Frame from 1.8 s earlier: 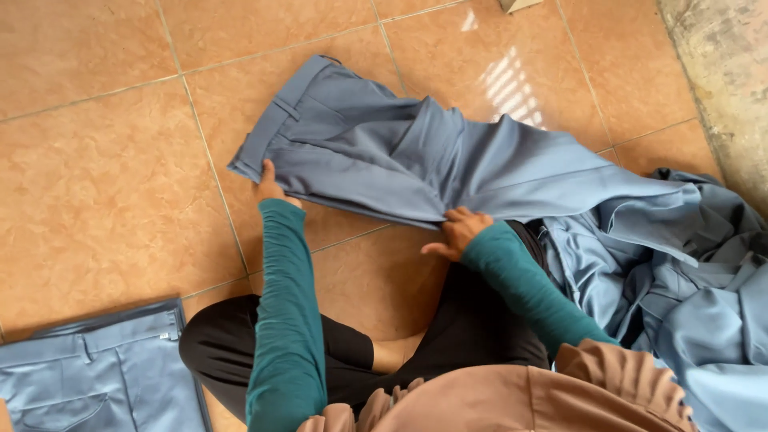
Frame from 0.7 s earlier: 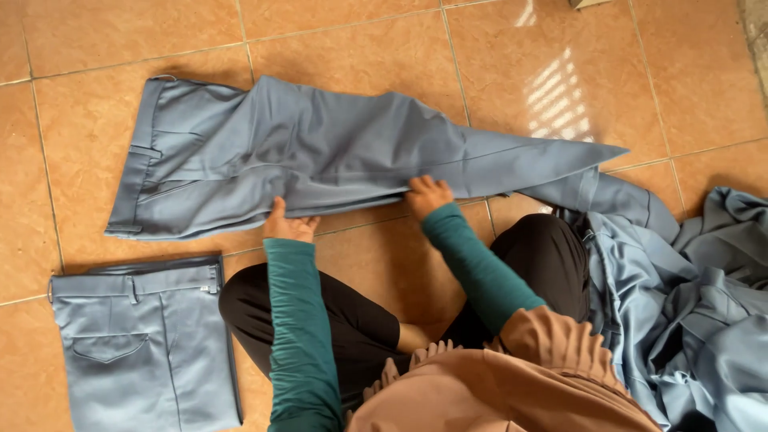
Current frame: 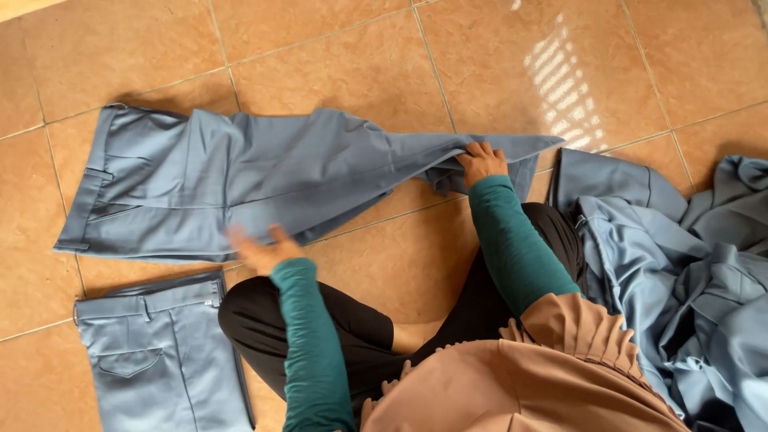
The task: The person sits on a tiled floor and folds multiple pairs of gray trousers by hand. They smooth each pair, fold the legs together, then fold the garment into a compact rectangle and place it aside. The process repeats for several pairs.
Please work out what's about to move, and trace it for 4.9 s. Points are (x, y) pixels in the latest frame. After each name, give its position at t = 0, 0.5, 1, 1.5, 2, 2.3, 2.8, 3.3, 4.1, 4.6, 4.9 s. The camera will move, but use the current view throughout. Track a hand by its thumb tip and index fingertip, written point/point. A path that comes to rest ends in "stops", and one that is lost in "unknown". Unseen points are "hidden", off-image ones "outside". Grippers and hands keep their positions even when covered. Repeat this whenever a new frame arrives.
gray-blue trousers: (294, 174) (296, 172) (276, 146) (256, 151) (294, 162) (320, 169) (295, 136) (292, 165) (299, 163) (304, 164) (309, 164)
left hand: (276, 222)/(237, 225) (357, 210)/(356, 195) (285, 145)/(285, 136) (281, 158)/(275, 158) (344, 204)/(336, 193) (397, 218)/(390, 223) (324, 136)/(324, 131) (260, 211)/(268, 230) (346, 221)/(345, 217) (351, 229)/(348, 226) (359, 225)/(355, 210)
right hand: (466, 165)/(461, 161) (495, 147)/(493, 144) (529, 55)/(516, 25) (410, 197)/(428, 164) (592, 72)/(588, 67) (605, 141)/(591, 137) (612, 51)/(636, 61) (520, 193)/(505, 188) (510, 172)/(524, 154) (510, 175)/(526, 157) (493, 169)/(524, 156)

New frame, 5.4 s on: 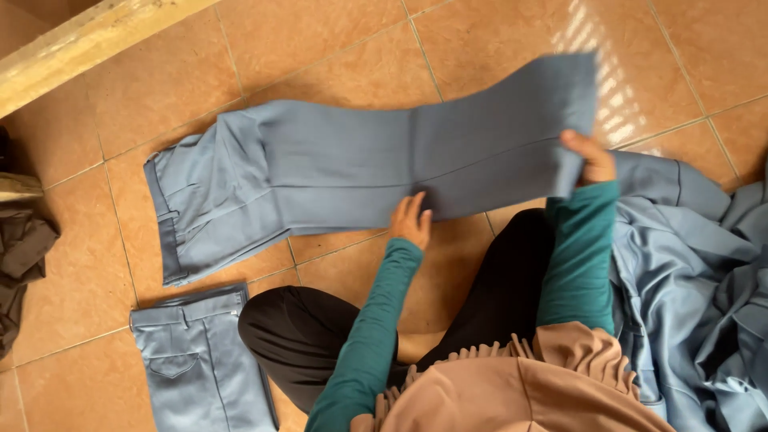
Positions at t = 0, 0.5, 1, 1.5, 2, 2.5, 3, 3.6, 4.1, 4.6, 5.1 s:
gray-blue trousers: (354, 166) (397, 168) (355, 180) (345, 185) (345, 185) (345, 185) (345, 185) (327, 192) (346, 210) (360, 192) (387, 187)
left hand: (428, 210)/(423, 191) (508, 195)/(503, 182) (366, 204)/(352, 193) (399, 200)/(387, 177) (399, 195)/(385, 172) (397, 192)/(383, 168) (403, 196)/(388, 173) (407, 254)/(374, 214) (434, 245)/(433, 247) (445, 262)/(447, 255) (340, 231)/(334, 217)
right hand: (562, 140)/(564, 121) (529, 91)/(526, 85) (420, 160)/(424, 146) (437, 149)/(441, 125) (389, 168)/(386, 141) (411, 149)/(417, 119) (483, 151)/(497, 134) (500, 180)/(513, 177) (359, 202)/(361, 163) (422, 227)/(404, 203) (459, 214)/(435, 188)

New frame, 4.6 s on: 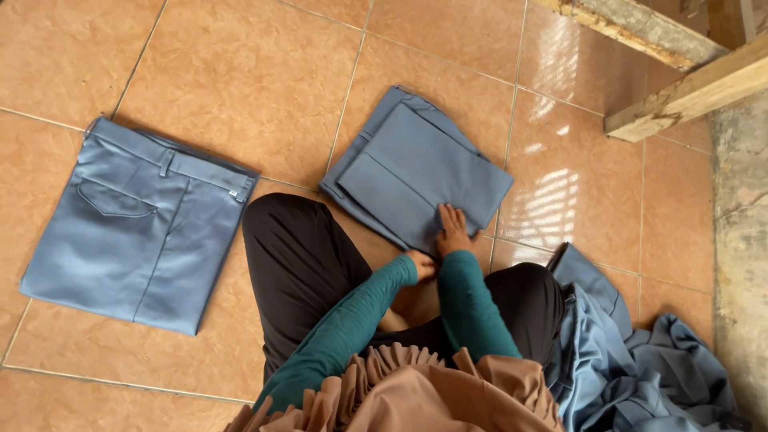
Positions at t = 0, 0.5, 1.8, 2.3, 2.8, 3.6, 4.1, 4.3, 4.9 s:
gray-blue trousers: (418, 170) (447, 181) (433, 182) (433, 182) (433, 182) (431, 192) (427, 163) (433, 174) (440, 179)
left hand: (437, 270)/(436, 266) (376, 190)/(380, 175) (386, 191)/(378, 169) (383, 193)/(376, 171) (382, 191)/(373, 169) (388, 198)/(362, 191) (495, 154)/(466, 117) (463, 197)/(463, 207) (335, 177)/(335, 199)
right hand: (441, 231)/(440, 204) (474, 239)/(469, 209) (411, 202)/(422, 182) (478, 187)/(496, 180) (449, 216)/(466, 204) (438, 267)/(447, 223) (438, 236)/(441, 232) (454, 228)/(452, 234) (450, 241)/(455, 244)

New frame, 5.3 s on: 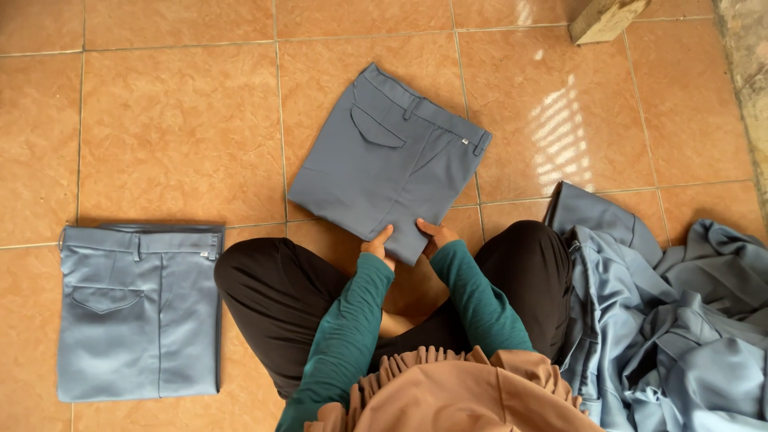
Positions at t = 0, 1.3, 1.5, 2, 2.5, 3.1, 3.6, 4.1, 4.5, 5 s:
gray-blue trousers: (389, 163) (78, 305) (147, 303) (140, 308) (130, 310) (130, 310) (130, 310) (130, 310) hidden hidden
left hand: (402, 214)/(379, 228) (133, 370)/(111, 368) (199, 368)/(177, 374) (192, 374)/(160, 395) (172, 313)/(125, 316) (197, 262)/(161, 259) (286, 198)/(255, 182) (462, 190)/(448, 161) (662, 345)/(686, 313) outside
right hand: (413, 217)/(425, 211) (139, 203)/(169, 182) (214, 242)/(228, 211) (208, 250)/(222, 205) (198, 241)/(189, 219) (199, 249)/(193, 220) (293, 199)/(300, 170) (474, 188)/(495, 169) (682, 354)/(731, 356) outside

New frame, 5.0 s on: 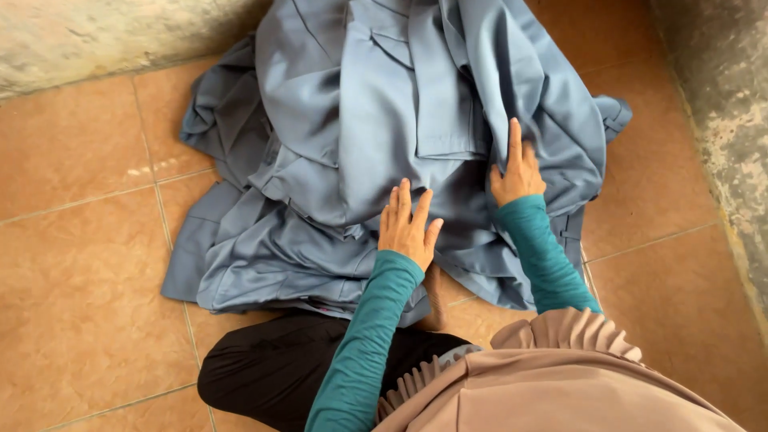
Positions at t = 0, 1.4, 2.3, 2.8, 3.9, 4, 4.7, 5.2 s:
gray-blue trousers: (450, 108) (390, 138) (347, 114) (356, 108) (313, 149) (289, 170) (277, 197) (242, 240)
left hand: (441, 220)/(428, 192) (286, 282)/(253, 273) (224, 308)/(231, 282) (263, 269)/(261, 266) (141, 341)/(147, 345) (120, 362)/(129, 364) outside outside
right hand: (493, 171)/(514, 121) (404, 171)/(345, 178) (197, 176)/(165, 156) (273, 293)/(216, 272) (192, 338)/(177, 347) (207, 320)/(191, 324) (215, 307)/(209, 290) (137, 351)/(156, 334)

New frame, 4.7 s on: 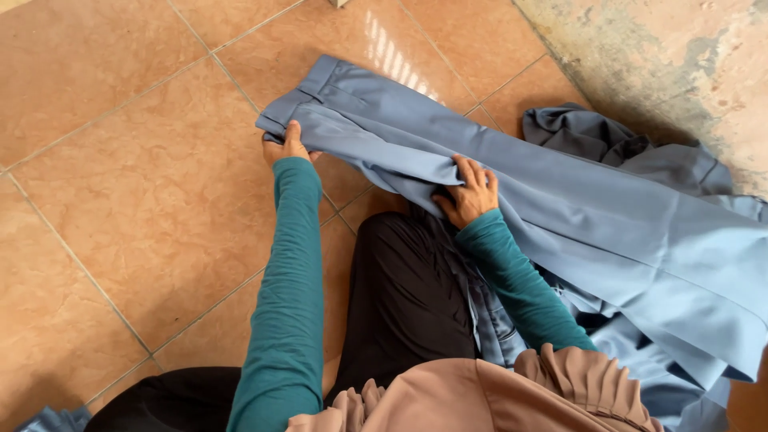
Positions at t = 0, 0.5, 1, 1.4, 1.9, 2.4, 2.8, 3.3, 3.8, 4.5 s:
gray-blue trousers: (528, 204) (487, 194) (377, 200) (320, 206) (277, 215) (166, 265) (148, 275) (117, 288) stops
left hand: (293, 119)/(278, 126) (185, 136)/(168, 152) (32, 285)/(76, 322) (184, 295)/(238, 298) (134, 305)/(158, 303) (156, 312)/(203, 320) (162, 299)/(182, 290) (171, 310)/(131, 319) (215, 309)/(198, 291) (205, 302)/(205, 298)
right hand: (434, 196)/(446, 185) (402, 155)/(414, 163) (302, 286)/(306, 256) (256, 286)/(262, 278) (293, 261)/(297, 263) (295, 262)/(295, 251) (298, 261)/(290, 260) (313, 208)/(317, 188) (302, 202)/(315, 199) (335, 224)/(346, 218)

